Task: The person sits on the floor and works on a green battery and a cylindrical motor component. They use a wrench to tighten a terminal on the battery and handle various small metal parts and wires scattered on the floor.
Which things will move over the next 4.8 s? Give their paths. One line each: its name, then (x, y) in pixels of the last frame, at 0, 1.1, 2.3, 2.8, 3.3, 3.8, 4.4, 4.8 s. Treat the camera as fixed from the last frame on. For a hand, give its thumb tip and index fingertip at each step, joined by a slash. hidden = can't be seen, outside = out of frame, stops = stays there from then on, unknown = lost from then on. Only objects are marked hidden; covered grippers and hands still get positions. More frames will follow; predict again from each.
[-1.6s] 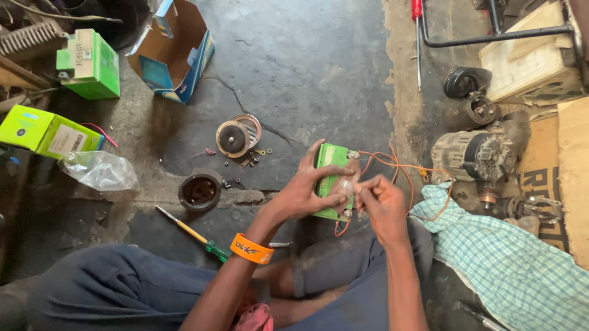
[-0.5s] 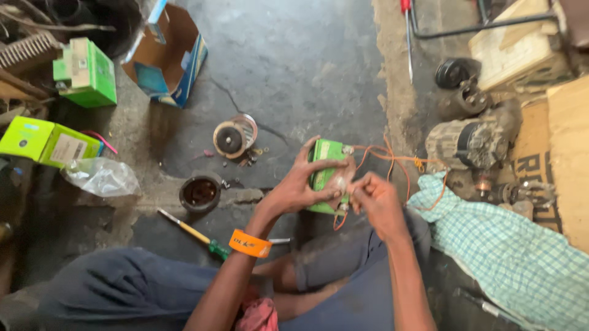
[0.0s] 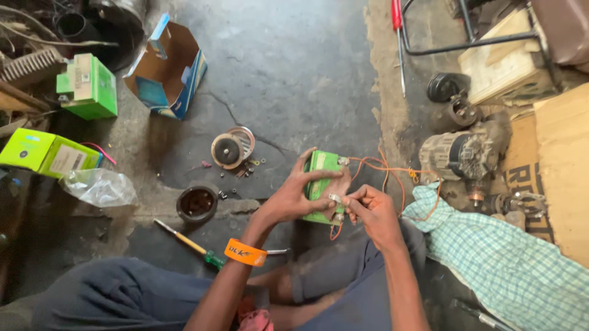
flat silver metal strip: (335, 198) (344, 188) (341, 192) (341, 185) (362, 173) (301, 200) (235, 229) (235, 229)
left hand: (330, 205)/(338, 170) (333, 206)/(340, 171) (334, 205)/(340, 171) (331, 206)/(340, 170) (334, 203)/(338, 165) (236, 192)/(227, 165) (209, 168)/(198, 155) (199, 155)/(187, 151)
right hand: (347, 195)/(350, 198) (355, 198)/(356, 192) (351, 196)/(350, 196) (350, 194)/(353, 201) (368, 182)/(370, 187) (278, 249)/(281, 246) (246, 219)/(247, 212) (218, 196)/(216, 189)

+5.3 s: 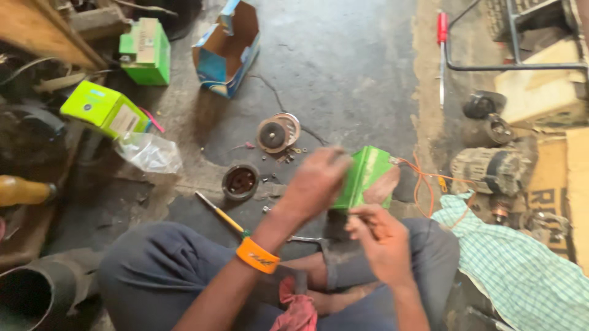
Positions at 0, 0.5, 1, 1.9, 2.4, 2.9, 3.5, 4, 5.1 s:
small round metal nut: (352, 217) (401, 191) (420, 194) (399, 193) hidden hidden hidden hidden hidden
left hand: (336, 175)/(346, 157) (377, 201)/(397, 181) (373, 193)/(393, 176) (375, 196)/(393, 175) (377, 204)/(385, 172) (378, 205)/(387, 174) stops
right hand: (352, 219)/(351, 209) (409, 194)/(406, 187) (428, 200)/(420, 191) (399, 197)/(397, 190) (385, 197)/(390, 192) (384, 195)/(384, 191) (387, 196)/(383, 193) (388, 193)/(388, 191) (399, 189)/(398, 187)

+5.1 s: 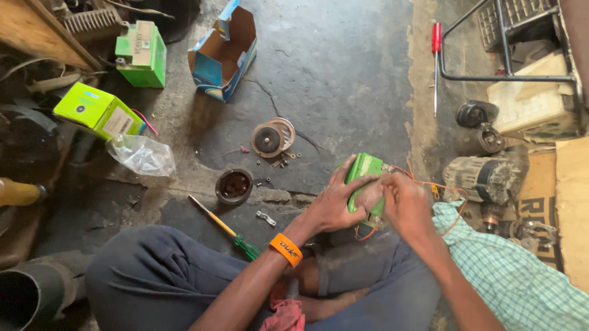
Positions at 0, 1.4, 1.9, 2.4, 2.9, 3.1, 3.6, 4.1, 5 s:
small round metal nut: hidden (401, 198) (398, 197) (387, 192) hidden hidden hidden hidden hidden
left hand: (364, 213)/(374, 176) (362, 203)/(374, 183) (361, 207)/(372, 179) (359, 201)/(372, 176) (361, 202)/(373, 174) (361, 203)/(374, 176) (365, 207)/(374, 175) stops
right hand: (384, 192)/(383, 190) (410, 202)/(403, 201) (403, 204)/(398, 194) (391, 195)/(391, 187) (375, 196)/(373, 189) (375, 197)/(372, 191) (373, 197)/(373, 191) (378, 191)/(378, 189) (383, 190)/(386, 188)

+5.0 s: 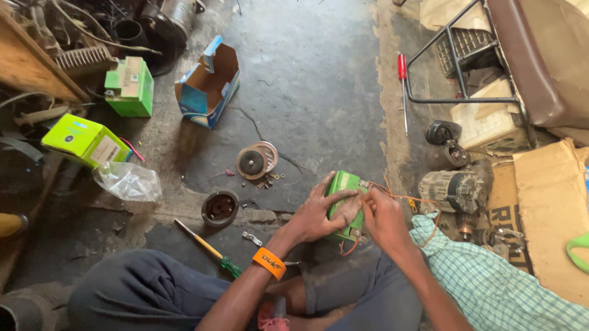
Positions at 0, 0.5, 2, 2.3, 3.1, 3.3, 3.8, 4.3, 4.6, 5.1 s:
small round metal nut: hidden hidden hidden hidden hidden hidden hidden hidden (395, 223) (404, 241)
right hand: (364, 204)/(366, 203) (363, 207)/(363, 204) (361, 213)/(361, 210) (358, 219)/(359, 216) (361, 211)/(364, 208) (365, 211)/(362, 207) (363, 209)/(363, 205) (374, 199)/(376, 199) (404, 228)/(398, 222) (413, 244)/(400, 239)

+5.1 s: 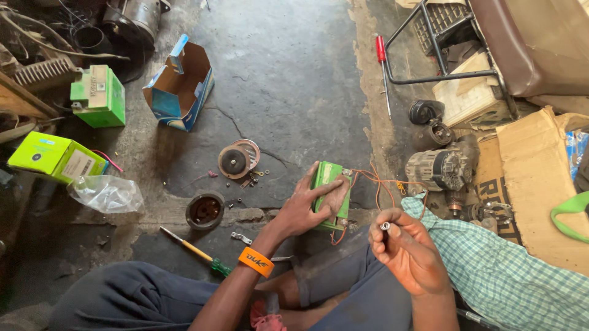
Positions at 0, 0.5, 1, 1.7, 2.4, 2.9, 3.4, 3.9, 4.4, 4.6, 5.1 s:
small round metal nut: (386, 225) (377, 224) (347, 204) hidden hidden hidden hidden hidden hidden (331, 207) hidden
right hand: (395, 228)/(381, 224) (387, 228)/(376, 218) (349, 207)/(349, 201) (338, 202)/(341, 198) (348, 197)/(348, 194) (339, 201)/(339, 198) (344, 194)/(344, 190) (339, 198)/(338, 195) (341, 193)/(342, 189) (330, 204)/(329, 204) (239, 204)/(241, 203)

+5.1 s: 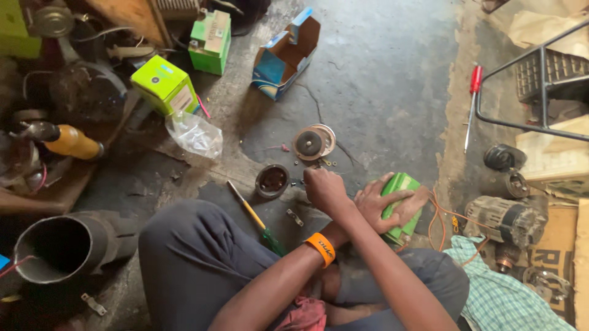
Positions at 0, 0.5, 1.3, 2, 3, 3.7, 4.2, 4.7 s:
tiny copper-coloured metal piece: hidden hidden hidden (397, 198) (413, 214) stops
left hand: (398, 218)/(413, 190) (400, 215)/(411, 187) (404, 216)/(411, 187) (401, 216)/(403, 192) (405, 220)/(418, 198) stops
right hand: (308, 183)/(310, 182) (305, 199)/(304, 197) (318, 166)/(309, 163) (411, 203)/(406, 195) (417, 213)/(418, 215) (419, 214)/(420, 215) (418, 221)/(421, 213) (419, 214)/(421, 213)

